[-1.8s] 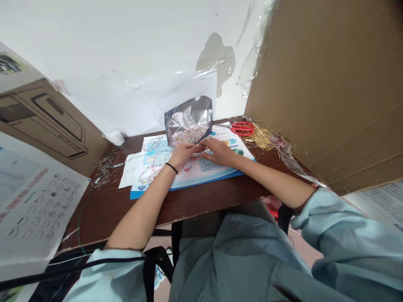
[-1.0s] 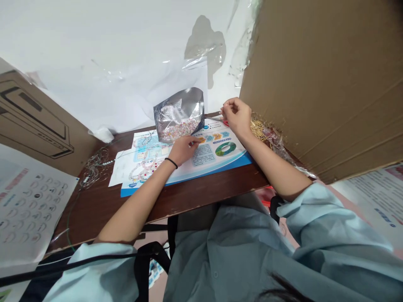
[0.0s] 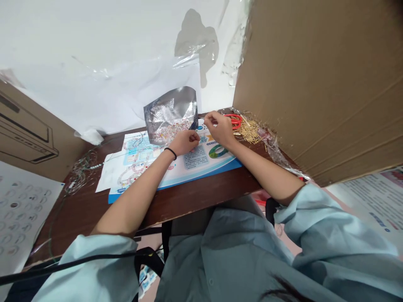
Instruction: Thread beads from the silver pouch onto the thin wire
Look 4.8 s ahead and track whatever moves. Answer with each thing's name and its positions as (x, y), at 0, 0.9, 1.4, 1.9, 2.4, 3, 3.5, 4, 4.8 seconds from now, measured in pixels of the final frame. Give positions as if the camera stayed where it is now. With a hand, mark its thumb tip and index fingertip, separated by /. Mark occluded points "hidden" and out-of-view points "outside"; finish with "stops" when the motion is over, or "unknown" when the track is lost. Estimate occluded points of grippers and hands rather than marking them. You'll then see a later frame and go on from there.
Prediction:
thin beading wire: (202, 128) (191, 137) (189, 138) (189, 139) (189, 139) (189, 139) (189, 138) (188, 140) (190, 136)
left hand: (197, 144)/(199, 143) (187, 143)/(187, 139) (190, 141)/(188, 142) (190, 140)/(188, 143) (190, 139)/(188, 143) (190, 140)/(188, 144) (190, 139)/(189, 143) (190, 140)/(188, 145) (174, 129)/(173, 140)
right hand: (206, 119)/(206, 123) (194, 136)/(193, 136) (191, 136)/(192, 141) (190, 137)/(191, 142) (191, 136)/(192, 140) (191, 137)/(191, 142) (192, 137)/(192, 142) (188, 141)/(189, 143) (205, 136)/(202, 138)

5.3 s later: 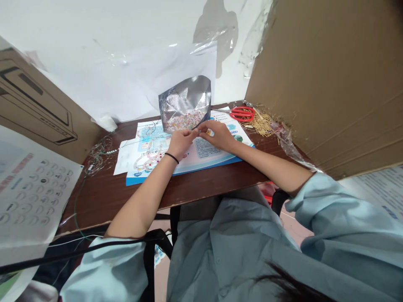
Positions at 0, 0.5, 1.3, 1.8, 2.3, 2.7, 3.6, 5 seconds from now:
thin beading wire: (198, 131) (207, 126) (199, 134) stops
left hand: (200, 130)/(197, 138) (190, 126)/(187, 124) (194, 137)/(194, 133) (199, 138)/(197, 134) (198, 134)/(196, 133) stops
right hand: (199, 134)/(198, 133) (209, 127)/(209, 130) (202, 136)/(202, 138) stops

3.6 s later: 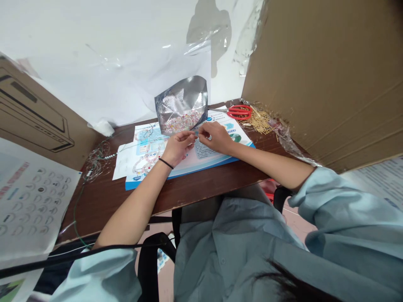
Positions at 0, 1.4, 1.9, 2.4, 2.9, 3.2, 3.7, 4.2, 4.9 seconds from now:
thin beading wire: (198, 133) (198, 134) (197, 136) (195, 135) (199, 124) (201, 125) (194, 137) (197, 134) (200, 129)
left hand: (197, 135)/(193, 135) (198, 135)/(195, 136) (199, 134)/(195, 137) (195, 131)/(192, 138) (177, 122)/(176, 127) (185, 125)/(183, 132) (194, 137)/(195, 142) (181, 124)/(182, 130) (196, 128)/(196, 127)
right hand: (199, 135)/(201, 137) (200, 136)/(200, 138) (197, 135)/(198, 137) (198, 135)/(198, 136) (217, 122)/(214, 123) (220, 123)/(218, 124) (194, 141)/(193, 138) (198, 136)/(198, 140) (203, 130)/(202, 135)

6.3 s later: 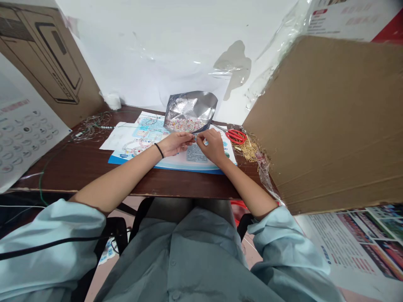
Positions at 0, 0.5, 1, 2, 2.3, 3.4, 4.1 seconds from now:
thin beading wire: (195, 137) (195, 137) (195, 137) (201, 130) (201, 131) (208, 133) (202, 133)
left hand: (195, 136)/(193, 138) (196, 137)/(193, 139) (197, 138)/(194, 140) (178, 114)/(179, 118) (182, 118)/(180, 123) (190, 131)/(192, 128) (199, 137)/(199, 137)
right hand: (198, 137)/(197, 142) (198, 137)/(198, 142) (197, 137)/(196, 142) (219, 136)/(216, 136) (220, 138)/(215, 135) (210, 133)/(209, 135) (205, 132)/(201, 133)

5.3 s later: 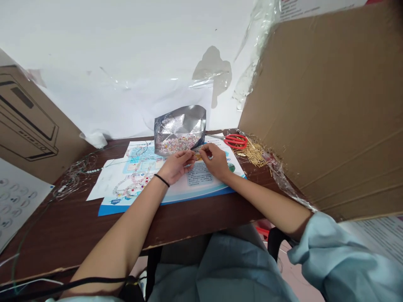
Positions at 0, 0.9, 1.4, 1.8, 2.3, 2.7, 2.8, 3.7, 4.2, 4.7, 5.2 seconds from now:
left hand: (193, 152)/(194, 155) (195, 155)/(192, 153) (195, 153)/(193, 155) (197, 154)/(194, 155) (196, 154)/(194, 156) (196, 154)/(193, 156) (192, 150)/(187, 153) (188, 142)/(187, 148) (195, 151)/(197, 154) (181, 152)/(179, 158) (174, 151)/(177, 155)
right hand: (201, 151)/(201, 155) (200, 153)/(201, 157) (198, 154)/(200, 158) (197, 155)/(198, 158) (198, 154)/(197, 155) (199, 154)/(198, 156) (204, 151)/(202, 152) (217, 148)/(212, 147) (196, 154)/(196, 153) (197, 156)/(197, 160) (198, 156)/(199, 159)

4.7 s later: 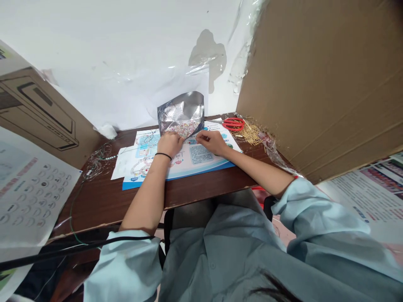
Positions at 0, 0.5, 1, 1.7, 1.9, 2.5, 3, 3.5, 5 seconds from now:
left hand: (182, 137)/(181, 143) (176, 137)/(179, 140) (173, 138)/(178, 140) (176, 138)/(178, 139) (175, 138)/(177, 139) (182, 129)/(182, 131) (193, 135)/(190, 135) (195, 136)/(192, 136) (197, 136)/(193, 136)

